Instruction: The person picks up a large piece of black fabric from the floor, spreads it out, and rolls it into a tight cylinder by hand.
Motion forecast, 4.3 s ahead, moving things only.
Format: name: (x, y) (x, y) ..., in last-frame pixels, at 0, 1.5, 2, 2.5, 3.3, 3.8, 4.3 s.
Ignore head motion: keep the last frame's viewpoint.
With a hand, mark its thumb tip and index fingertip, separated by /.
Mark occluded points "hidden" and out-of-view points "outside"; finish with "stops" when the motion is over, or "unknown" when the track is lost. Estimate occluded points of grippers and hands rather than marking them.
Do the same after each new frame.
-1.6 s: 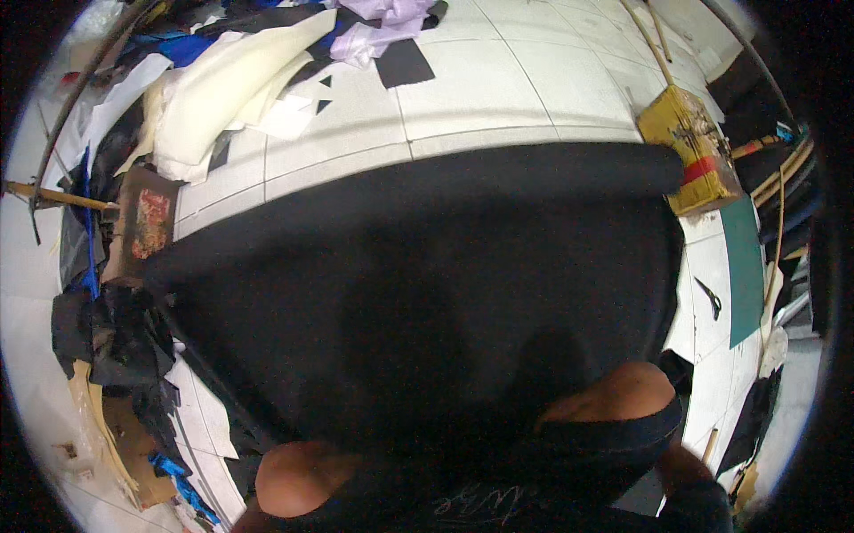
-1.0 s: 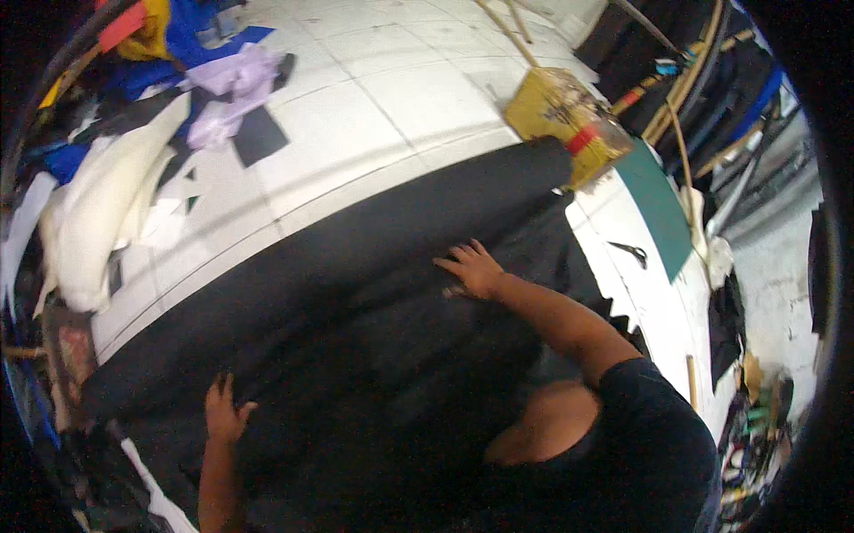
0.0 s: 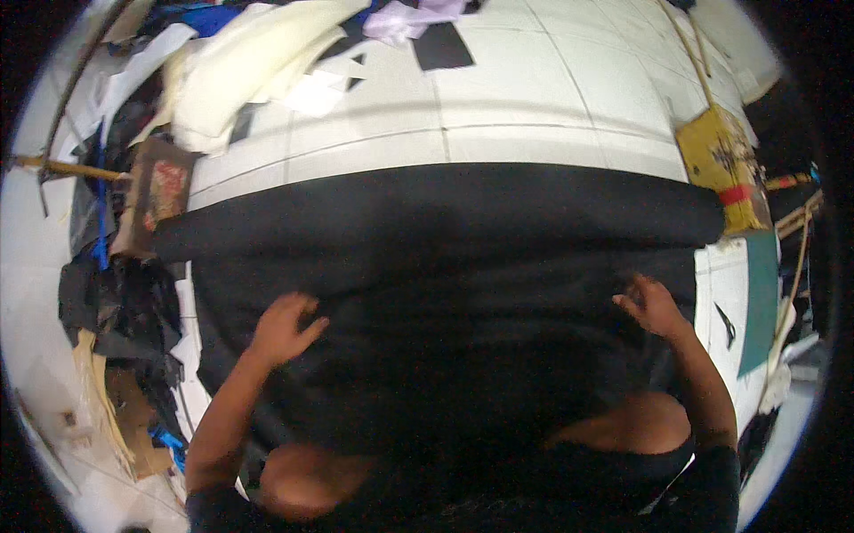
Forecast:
large roll of black fabric: (447, 293) (493, 265) (455, 282) (457, 284) (477, 265) (468, 280) (492, 279)
left hand: (324, 324)/(312, 308) (339, 274)/(330, 248) (316, 340)/(308, 345) (306, 333)/(301, 324) (300, 307)/(290, 321) (301, 402)/(297, 400) (316, 275)/(311, 260)
right hand: (618, 311)/(626, 284) (574, 254)/(580, 225) (626, 306)/(630, 298) (640, 292)/(643, 288) (623, 270)/(631, 270) (625, 391)/(635, 389) (576, 258)/(585, 249)

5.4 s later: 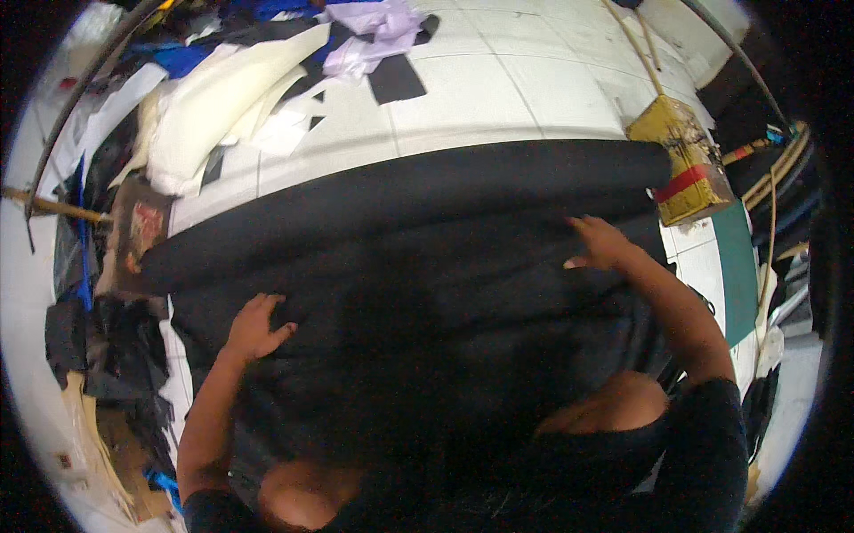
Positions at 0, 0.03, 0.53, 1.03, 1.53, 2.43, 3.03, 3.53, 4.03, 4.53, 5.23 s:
large roll of black fabric: (414, 286) (421, 276) (419, 255) (401, 283) (419, 247) (408, 284) (441, 251) (425, 249) (429, 272) (416, 258) (430, 304)
left hand: (295, 332)/(283, 304) (302, 325)/(291, 290) (289, 263)/(282, 270) (321, 467)/(315, 470) (325, 288)/(313, 259) (342, 476)/(339, 475) (324, 283)/(312, 254) (284, 271)/(285, 277) (303, 448)/(314, 440) (299, 287)/(293, 276) (345, 487)/(340, 478)
right hand: (572, 274)/(571, 229) (568, 273)/(562, 224) (549, 198)/(559, 202) (577, 417)/(593, 377) (522, 252)/(518, 204) (593, 415)/(600, 417) (527, 234)/(525, 205) (553, 218)/(563, 217) (596, 383)/(597, 390) (527, 198)/(531, 193) (590, 421)/(593, 405)

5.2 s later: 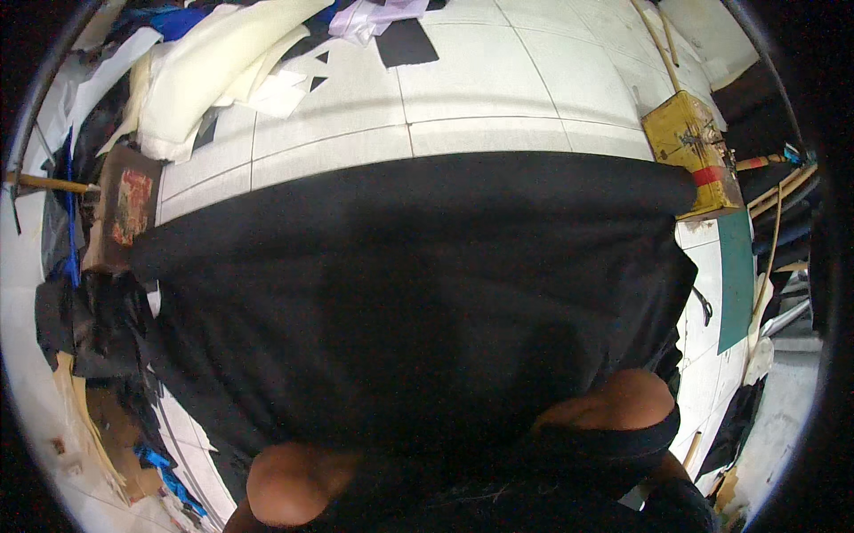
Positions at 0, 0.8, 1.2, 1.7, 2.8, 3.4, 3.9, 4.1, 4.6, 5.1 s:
large roll of black fabric: (420, 280) (445, 284) (445, 256) (408, 287) (409, 259) (413, 234) (405, 228) (395, 244) (409, 219) (431, 194)
left hand: (334, 474)/(328, 463) (267, 291)/(267, 274) (258, 267)/(256, 254) (320, 471)/(315, 469) (297, 426)/(290, 414) (269, 273)/(268, 246) (237, 253)/(235, 261) (310, 441)/(302, 436) (275, 268)/(264, 237) (279, 214)/(275, 222)
right hand: (584, 407)/(586, 390) (542, 247)/(546, 228) (553, 197)/(555, 192) (592, 405)/(596, 400) (597, 345)/(601, 335) (555, 211)/(545, 172) (578, 204)/(577, 187) (598, 378)/(600, 358) (554, 206)/(548, 161) (497, 143)/(507, 146)

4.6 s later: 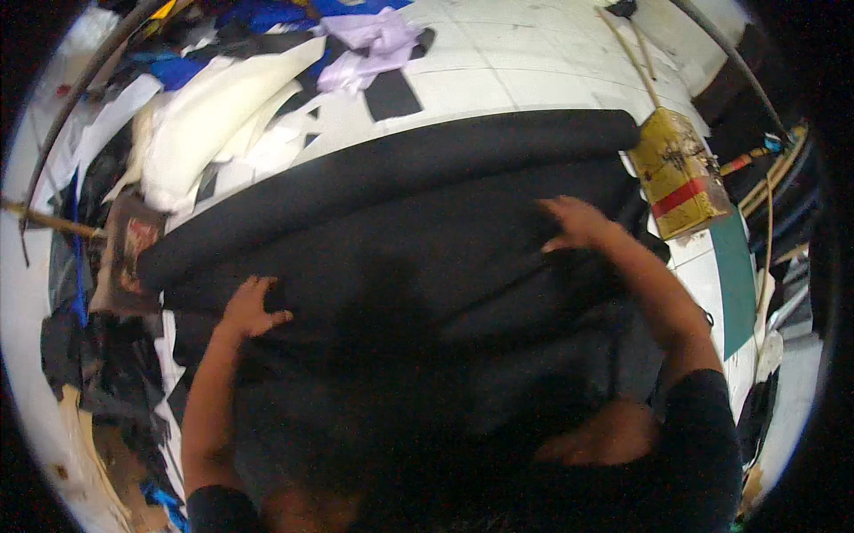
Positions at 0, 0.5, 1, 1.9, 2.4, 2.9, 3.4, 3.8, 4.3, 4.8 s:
large roll of black fabric: (407, 273) (429, 246) (410, 302) (433, 318) (407, 340) (420, 290) (436, 268) (422, 305) (433, 280) (421, 258)
left hand: (282, 322)/(271, 292) (284, 269)/(280, 276) (322, 481)/(321, 477) (282, 282)/(279, 285) (326, 516)/(327, 515) (313, 326)/(294, 288) (286, 257)/(280, 266) (325, 464)/(326, 464) (298, 285)/(289, 273) (297, 245)/(291, 245)
right hand: (547, 249)/(539, 204) (489, 191)/(499, 193) (565, 403)/(573, 400) (534, 257)/(535, 248) (602, 446)/(597, 440) (526, 285)/(521, 234) (513, 203)/(522, 208) (568, 416)/(573, 413) (528, 250)/(532, 223) (505, 210)/(512, 206)

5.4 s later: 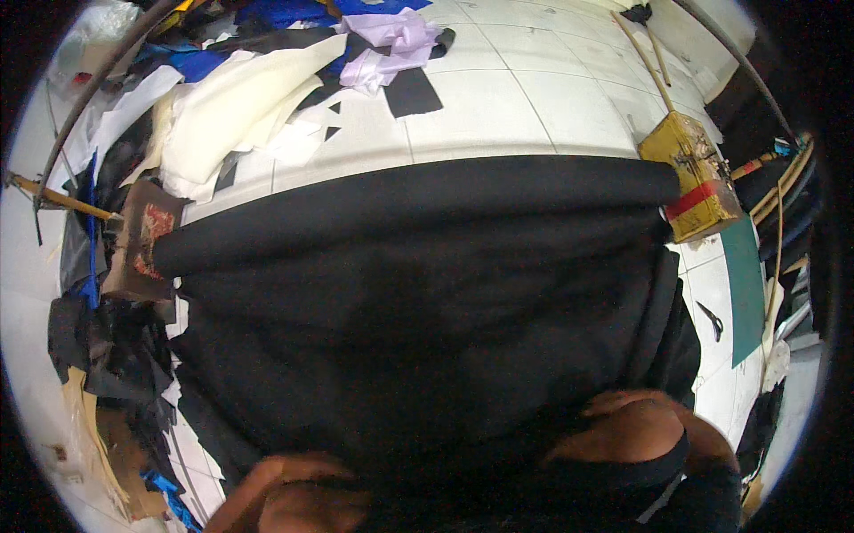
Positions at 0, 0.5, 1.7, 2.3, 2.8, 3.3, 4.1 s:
large roll of black fabric: (427, 293) (429, 265) (445, 302) (453, 282) (428, 327) (441, 305) (428, 328)
left hand: (343, 487)/(341, 480) (327, 267)/(319, 248) (306, 282)/(298, 282) (288, 273)/(280, 284) (336, 510)/(331, 508) (318, 311)/(312, 288) (345, 505)/(338, 480)
right hand: (590, 430)/(587, 423) (538, 248)/(538, 203) (568, 259)/(569, 238) (550, 230)/(560, 225) (608, 441)/(609, 433) (560, 275)/(557, 250) (613, 452)/(611, 441)

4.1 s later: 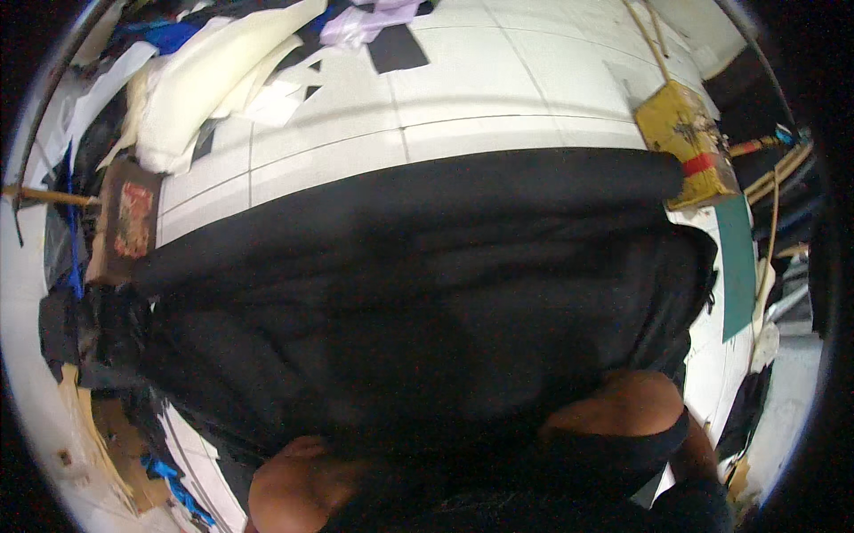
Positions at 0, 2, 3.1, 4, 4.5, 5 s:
large roll of black fabric: (420, 286) (430, 233) (436, 260) (465, 258) (409, 265) (406, 254)
left hand: (339, 477)/(332, 450) (320, 236)/(309, 203) (348, 485)/(358, 465) (303, 283)/(292, 266) (307, 268)/(293, 248) (281, 213)/(280, 216)
right hand: (610, 422)/(608, 409) (528, 207)/(534, 169) (592, 358)/(587, 361) (631, 229)/(646, 230) (539, 207)/(548, 186) (552, 160)/(557, 159)

